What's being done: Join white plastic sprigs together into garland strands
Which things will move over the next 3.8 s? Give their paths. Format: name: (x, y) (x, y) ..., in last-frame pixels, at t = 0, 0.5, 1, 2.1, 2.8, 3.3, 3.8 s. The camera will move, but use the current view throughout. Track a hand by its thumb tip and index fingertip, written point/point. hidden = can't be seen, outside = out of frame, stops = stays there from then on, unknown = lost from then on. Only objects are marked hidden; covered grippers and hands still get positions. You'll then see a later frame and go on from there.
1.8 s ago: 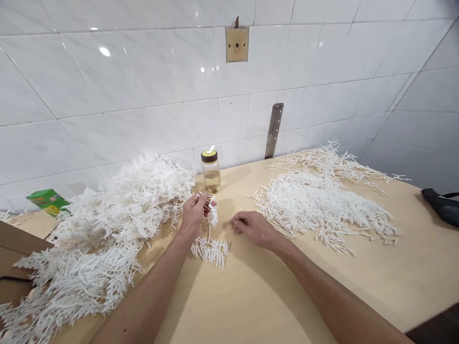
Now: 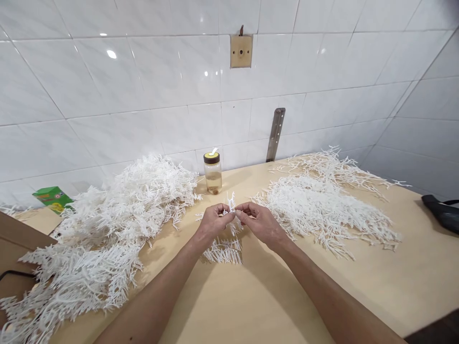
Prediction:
white plastic sprig strand: (226, 233) (229, 230) (230, 231) (230, 226) (229, 224) (228, 221) (229, 219)
right hand: (237, 212)/(236, 212) (238, 212)/(236, 208) (243, 210)/(240, 212) (245, 206)/(244, 214) (240, 206)/(241, 220) (239, 217)/(239, 220) (240, 214)/(238, 218)

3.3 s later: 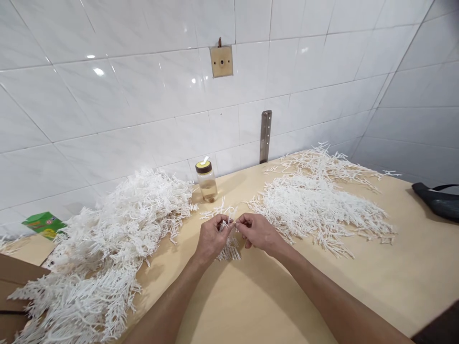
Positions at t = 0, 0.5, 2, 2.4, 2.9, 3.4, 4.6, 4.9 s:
left hand: (234, 224)/(232, 224) (233, 224)/(232, 227) (236, 223)/(231, 226) (231, 224)/(229, 227) (232, 226)/(230, 231) stops
right hand: (236, 225)/(236, 229) (236, 223)/(234, 226) (234, 217)/(233, 220) (233, 222)/(231, 222) (236, 222)/(235, 226) (261, 209)/(257, 211) (246, 223)/(240, 224) (265, 206)/(262, 207)

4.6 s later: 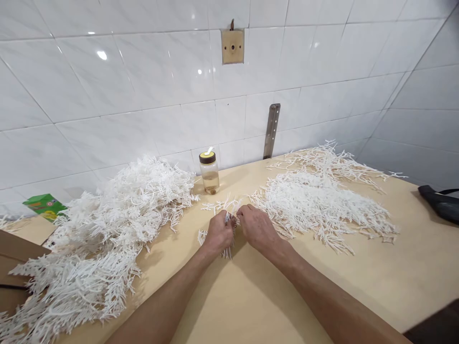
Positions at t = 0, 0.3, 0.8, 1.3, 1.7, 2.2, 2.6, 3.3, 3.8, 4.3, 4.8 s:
white plastic sprig strand: (224, 225) (224, 223) (222, 220) (223, 216) (224, 217) (219, 214) (222, 217) (220, 219) (220, 221) (218, 221) (218, 218)
left hand: (234, 221)/(230, 226) (235, 215)/(230, 224) (234, 214)/(234, 218) (233, 215)/(232, 220) (233, 216)/(228, 224) (228, 217)/(228, 222) (232, 210)/(229, 214) (237, 213)/(233, 215) (232, 210)/(230, 221) (234, 215)/(230, 224) (232, 215)/(231, 221)
right hand: (247, 216)/(241, 217) (267, 200)/(265, 201) (237, 217)/(237, 221) (239, 217)/(239, 221) (240, 216)/(238, 220) (260, 207)/(257, 208) (274, 199)/(269, 194) (241, 211)/(240, 216) (239, 213)/(238, 219) (242, 214)/(240, 220) (244, 214)/(242, 218)

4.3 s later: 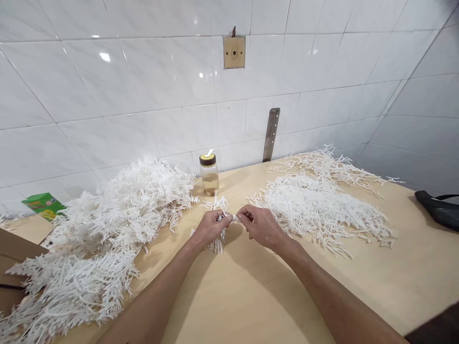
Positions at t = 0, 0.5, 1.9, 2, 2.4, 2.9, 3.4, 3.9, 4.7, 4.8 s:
left hand: (234, 217)/(229, 226) (231, 216)/(230, 223) (232, 217)/(232, 224) (231, 216)/(231, 223) (229, 217)/(229, 226) (231, 215)/(232, 220) (234, 218)/(232, 228) (232, 217)/(232, 227) (231, 208)/(235, 214) (230, 209)/(232, 216)
right hand: (241, 216)/(239, 222) (243, 216)/(241, 220) (240, 217)/(238, 222) (240, 216)/(237, 219) (245, 213)/(243, 217) (263, 205)/(258, 202) (243, 218)/(238, 221) (251, 214)/(248, 218) (238, 216)/(237, 219) (240, 215)/(238, 216)

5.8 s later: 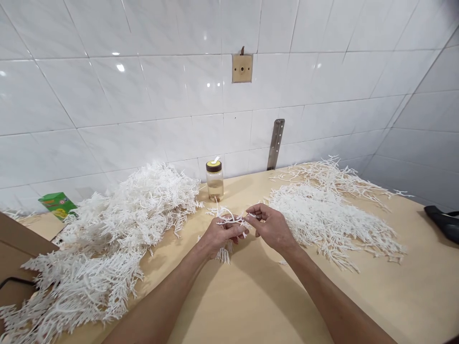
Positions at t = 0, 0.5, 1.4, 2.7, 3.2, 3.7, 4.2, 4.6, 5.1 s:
left hand: (247, 227)/(246, 225) (246, 221)/(244, 228) (240, 217)/(240, 220) (241, 225)/(241, 227) (238, 224)/(235, 228) (238, 218)/(234, 226) (236, 215)/(234, 226) (236, 217)/(232, 231) (239, 222)/(235, 231)
right hand: (245, 216)/(248, 215) (245, 219)/(248, 219) (243, 221)/(246, 230) (246, 226)/(245, 229) (259, 218)/(257, 220) (242, 220)/(242, 227) (241, 223)/(242, 228) (244, 222)/(245, 227) (244, 221)/(246, 226)

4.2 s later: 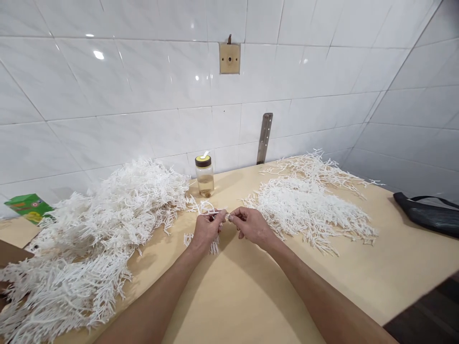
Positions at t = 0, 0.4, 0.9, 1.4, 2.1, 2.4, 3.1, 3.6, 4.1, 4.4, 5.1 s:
right hand: (231, 217)/(233, 222) (234, 216)/(235, 221) (234, 215)/(236, 219) (232, 219)/(232, 221) (234, 221)/(234, 220) (233, 222)/(232, 221) (232, 221)/(231, 224) (256, 206)/(255, 204) (229, 213)/(228, 219) (232, 212)/(233, 217) (231, 213)/(233, 210)

